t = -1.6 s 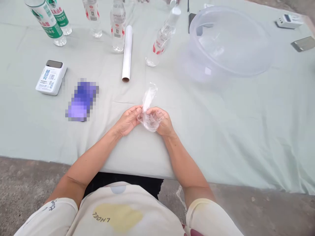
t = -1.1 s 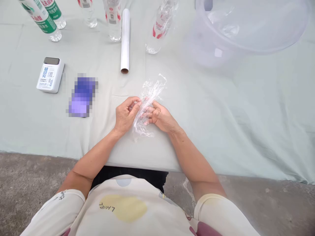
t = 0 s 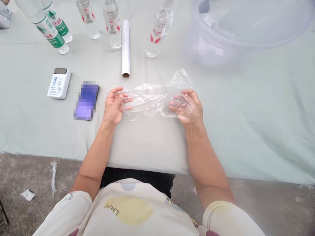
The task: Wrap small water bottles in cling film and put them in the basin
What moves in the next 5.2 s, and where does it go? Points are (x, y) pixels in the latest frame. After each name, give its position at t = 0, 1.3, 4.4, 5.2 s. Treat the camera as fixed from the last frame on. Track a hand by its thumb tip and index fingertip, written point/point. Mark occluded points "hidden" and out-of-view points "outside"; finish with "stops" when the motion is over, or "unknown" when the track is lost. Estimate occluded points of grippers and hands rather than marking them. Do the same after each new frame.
small red-label water bottle: (113, 25) (113, 25) (133, 109) (138, 114)
sheet of cling film: (154, 98) (157, 129) hidden (163, 115)
left hand: (126, 93)/(121, 91) (139, 110)/(142, 106) (134, 101)/(136, 110) (136, 113)/(128, 115)
right hand: (180, 93)/(183, 94) (163, 113)/(161, 108) unknown

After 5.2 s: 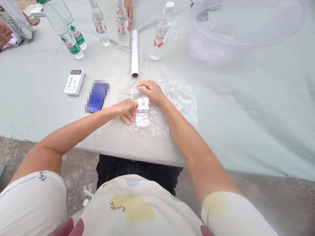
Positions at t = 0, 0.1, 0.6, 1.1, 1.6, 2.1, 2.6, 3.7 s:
small red-label water bottle: (143, 107) (144, 107) (143, 106) (146, 106) (151, 109) (165, 106) (176, 112) (177, 106)
sheet of cling film: (166, 108) (166, 109) (164, 108) (168, 109) (171, 110) (180, 109) (179, 116) (179, 103)
left hand: (141, 105)/(134, 107) (137, 109)/(130, 110) (130, 128)/(125, 131) (142, 125)/(140, 129) (156, 131)/(158, 129) (186, 144)/(185, 130) (202, 166)/(200, 164) (180, 111)/(172, 98)
right hand: (138, 88)/(136, 90) (140, 88)/(137, 90) (143, 87)/(138, 88) (142, 86)/(143, 83) (139, 105)/(140, 105) (200, 89)/(193, 85) (173, 109)/(176, 105) (178, 111)/(184, 101)

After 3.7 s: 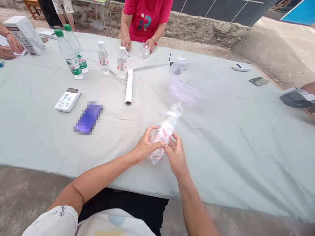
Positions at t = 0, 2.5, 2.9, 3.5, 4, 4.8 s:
small red-label water bottle: (163, 136) (149, 78) stops
sheet of cling film: (164, 134) (150, 76) stops
sheet of cling film: (183, 79) (183, 79) (195, 76) (142, 129) (125, 133) (141, 137)
left hand: (166, 142)/(159, 128) (138, 127)/(143, 127) (138, 127)/(143, 128) (134, 123)/(134, 121) (128, 118)/(129, 122) (141, 133)/(140, 131)

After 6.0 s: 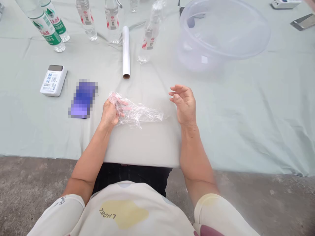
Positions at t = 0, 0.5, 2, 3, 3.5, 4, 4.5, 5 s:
sheet of cling film: (135, 111) (141, 117) (149, 116) (154, 126) (152, 128) (155, 118) (166, 116) (168, 115)
left hand: (117, 90)/(119, 102) (128, 94)/(126, 106) (139, 126)/(135, 104) (140, 141)/(134, 112) (136, 137)/(128, 114) (125, 113)/(120, 112) (146, 111)/(142, 117) (150, 113)/(145, 118)
right hand: (170, 96)/(170, 89) (149, 112)/(148, 112) (172, 117)/(171, 99) (162, 122)/(158, 124) (144, 106)/(143, 100) (144, 108)/(145, 100) (145, 109)/(143, 96) (145, 109)/(144, 96)

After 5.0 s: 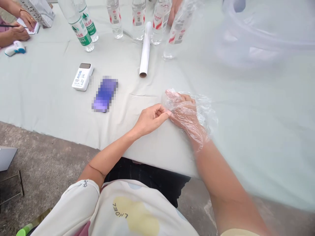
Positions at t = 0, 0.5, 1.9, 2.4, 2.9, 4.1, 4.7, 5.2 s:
small red-label water bottle: (160, 21) (160, 21) (160, 21) (160, 21) (160, 21) (160, 21) (163, 14) (166, 87)
sheet of cling film: (191, 117) (194, 114) (196, 113) (182, 112) (166, 121) (165, 121) (162, 120) (159, 121)
left hand: (170, 111)/(163, 117) (146, 108)/(145, 112) (194, 108)/(209, 88) (151, 114)/(152, 118) (119, 112)/(121, 115) (145, 132)/(139, 104) (152, 127)/(139, 102) (136, 109)/(138, 99)
right hand: (165, 108)/(165, 93) (165, 107)/(164, 96) (163, 104)/(161, 98) (167, 106)/(164, 98) (164, 108)/(163, 99) (191, 73)/(195, 65) (157, 19)/(167, 6) (174, 64)/(161, 83)

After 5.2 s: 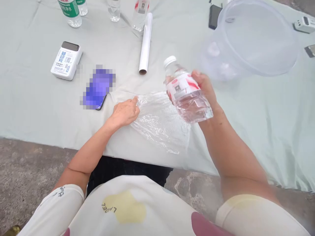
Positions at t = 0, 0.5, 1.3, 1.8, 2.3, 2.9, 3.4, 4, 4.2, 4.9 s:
small red-label water bottle: (186, 92) (166, 102) (146, 112) (146, 113) (147, 113) (148, 115) (143, 114) stops
sheet of cling film: (158, 122) (165, 120) (165, 121) (169, 120) (168, 118) (169, 119) (173, 120) (165, 118) (167, 119) (166, 117)
left hand: (136, 108)/(136, 97) (138, 118)/(137, 96) (121, 142)/(130, 137) (138, 103)/(143, 94) (134, 105)/(139, 96) (136, 104)/(138, 95) (132, 106)/(129, 106) (139, 132)/(130, 130) (139, 132)/(130, 129) (139, 132)/(131, 132)

